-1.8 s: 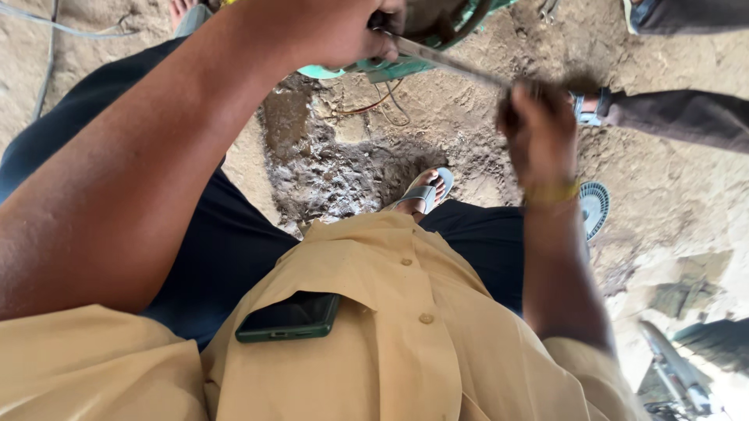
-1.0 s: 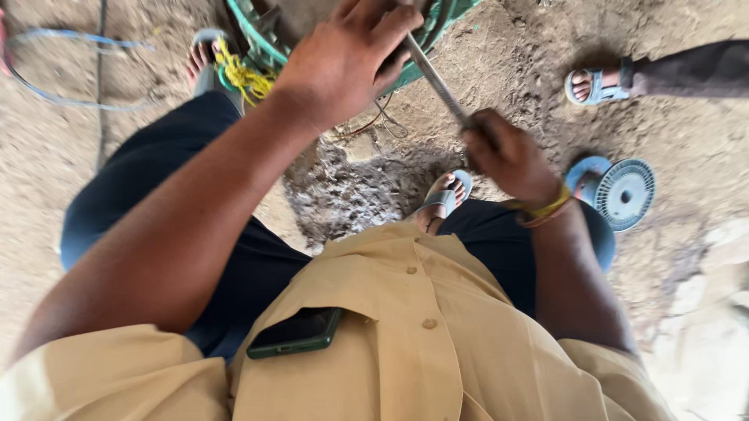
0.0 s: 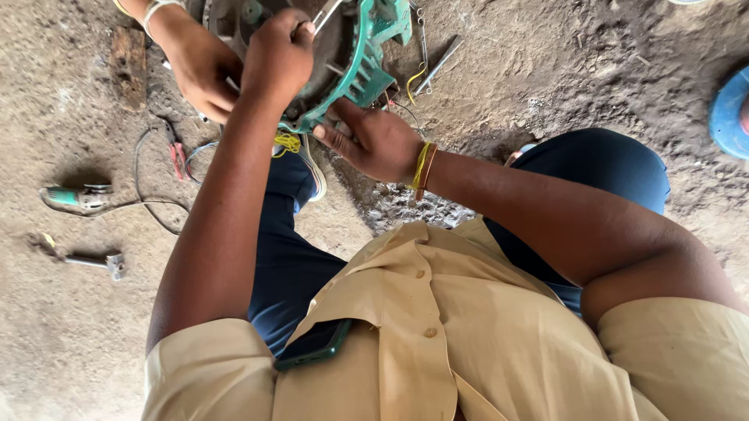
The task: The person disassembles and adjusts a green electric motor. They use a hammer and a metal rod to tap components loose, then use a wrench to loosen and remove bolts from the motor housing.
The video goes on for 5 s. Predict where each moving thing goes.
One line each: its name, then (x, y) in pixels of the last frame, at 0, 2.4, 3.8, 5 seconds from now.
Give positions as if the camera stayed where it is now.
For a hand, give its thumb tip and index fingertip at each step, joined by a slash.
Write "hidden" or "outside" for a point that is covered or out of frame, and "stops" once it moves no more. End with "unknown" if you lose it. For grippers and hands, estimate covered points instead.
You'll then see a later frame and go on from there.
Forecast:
steel ring wrench: (318, 23) (309, 57) (274, 93) (344, 45)
green electric motor: (314, 53) (301, 55) (246, 89) (288, 26)
left hand: (310, 23)/(308, 20) (311, 112)/(268, 96) (392, 112)/(339, 64) (316, 147)/(299, 145)
right hand: (325, 137)/(337, 121) (377, 27)/outside (227, 165)/(213, 149) (268, 142)/(304, 126)

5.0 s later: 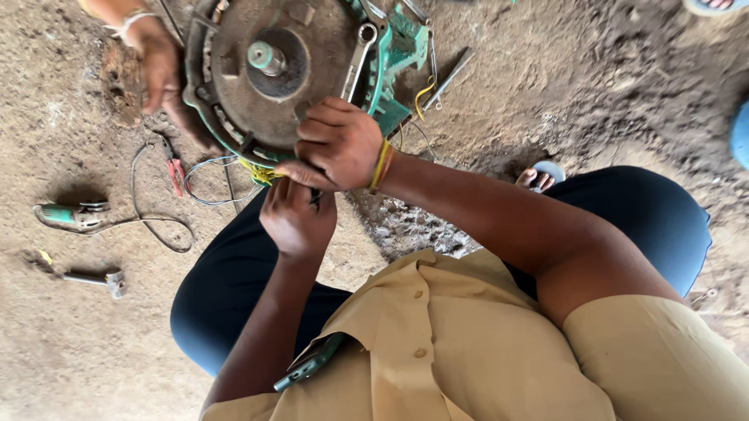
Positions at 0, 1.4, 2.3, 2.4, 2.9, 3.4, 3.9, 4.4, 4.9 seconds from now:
steel ring wrench: (350, 84) (340, 108) (369, 106) (367, 111) (365, 93) (356, 103) (332, 62) (327, 63) (336, 76)
green electric motor: (298, 70) (305, 76) (315, 75) (314, 74) (311, 81) (297, 83) (308, 75) (312, 80) (309, 82)
left hand: (324, 176)/(308, 175) (237, 116)/(216, 117) (241, 109)/(217, 124) (243, 109)/(227, 122) (234, 105)/(207, 119) (364, 106)/(342, 95) (328, 78)/(331, 52) (303, 87)/(324, 49) (315, 101)/(331, 53)
right hand: (281, 176)/(314, 159) (316, 157)/(326, 175) (367, 119)/(364, 153) (365, 118)/(365, 155) (375, 122)/(369, 149) (352, 153)/(351, 144) (322, 178)/(332, 189) (328, 184)/(339, 180) (334, 182)/(339, 172)

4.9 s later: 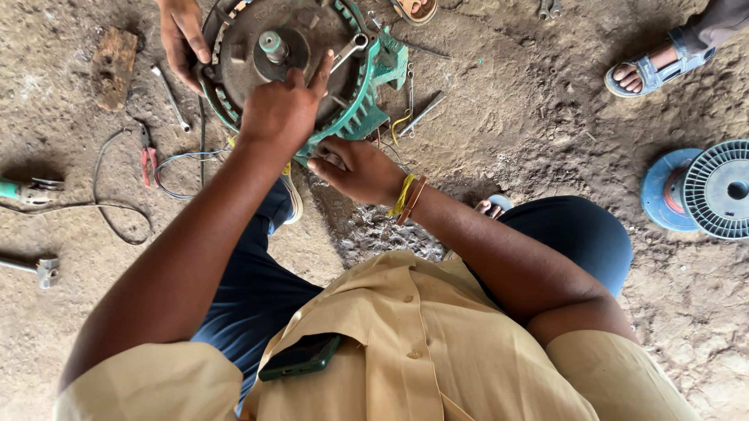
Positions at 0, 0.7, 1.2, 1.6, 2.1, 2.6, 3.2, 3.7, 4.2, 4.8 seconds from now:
steel ring wrench: (328, 72) (346, 93) (352, 91) (346, 76) (331, 68) (309, 55) (322, 62) (323, 65) (358, 103) (351, 101)
green electric motor: (302, 70) (296, 69) (302, 72) (319, 70) (317, 79) (318, 77) (313, 82) (318, 80) (306, 83) (297, 96)
left hand: (305, 92)/(326, 51) (344, 122)/(340, 85) (354, 118)/(335, 102) (342, 100)/(335, 95) (321, 89)/(314, 70) (282, 76)/(299, 46) (277, 84)/(310, 50) (272, 95)/(301, 62) (358, 156)/(340, 129) (340, 143)/(348, 156)
right hand: (311, 166)/(318, 161) (351, 145)/(347, 97) (366, 131)/(369, 86) (359, 133)/(379, 84) (355, 136)/(379, 86) (352, 131)/(376, 86) (365, 73)/(372, 37) (365, 76)/(373, 35) (393, 55)/(396, 35) (384, 57)/(390, 51)

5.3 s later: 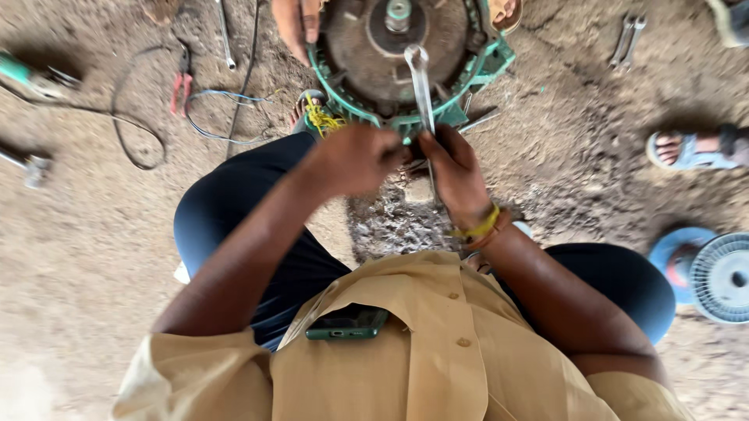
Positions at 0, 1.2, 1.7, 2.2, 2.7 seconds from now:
steel ring wrench: (426, 117) (379, 75) (371, 76) (351, 81) (351, 81)
left hand: (402, 141)/(391, 146) (374, 7)/(366, 17) (371, 5)/(358, 11) unknown
right hand: (426, 135)/(417, 138) (364, 84)/(379, 55) (352, 119)/(347, 134) (351, 123)/(346, 145) (353, 117)/(349, 138)

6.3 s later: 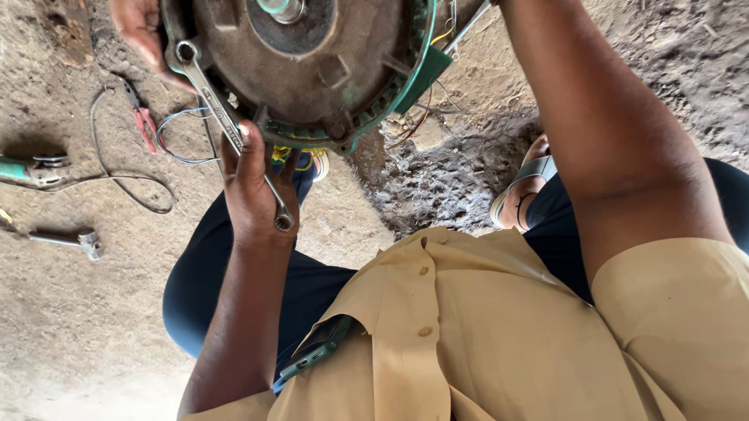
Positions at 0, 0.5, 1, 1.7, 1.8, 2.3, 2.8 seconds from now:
steel ring wrench: (234, 133) (223, 115) (157, 136) (240, 94) (234, 90) (253, 52) (258, 50)
green electric motor: (307, 53) (290, 54) (253, 77) (253, 77) (253, 77) (263, 65) (266, 61)
left hand: (248, 133)/(240, 108) (220, 106)/(219, 113) (211, 102)/(157, 71) (163, 54)/(206, 35) (159, 57)/(190, 45) (199, 62)/(183, 60) (201, 67)/(188, 54)

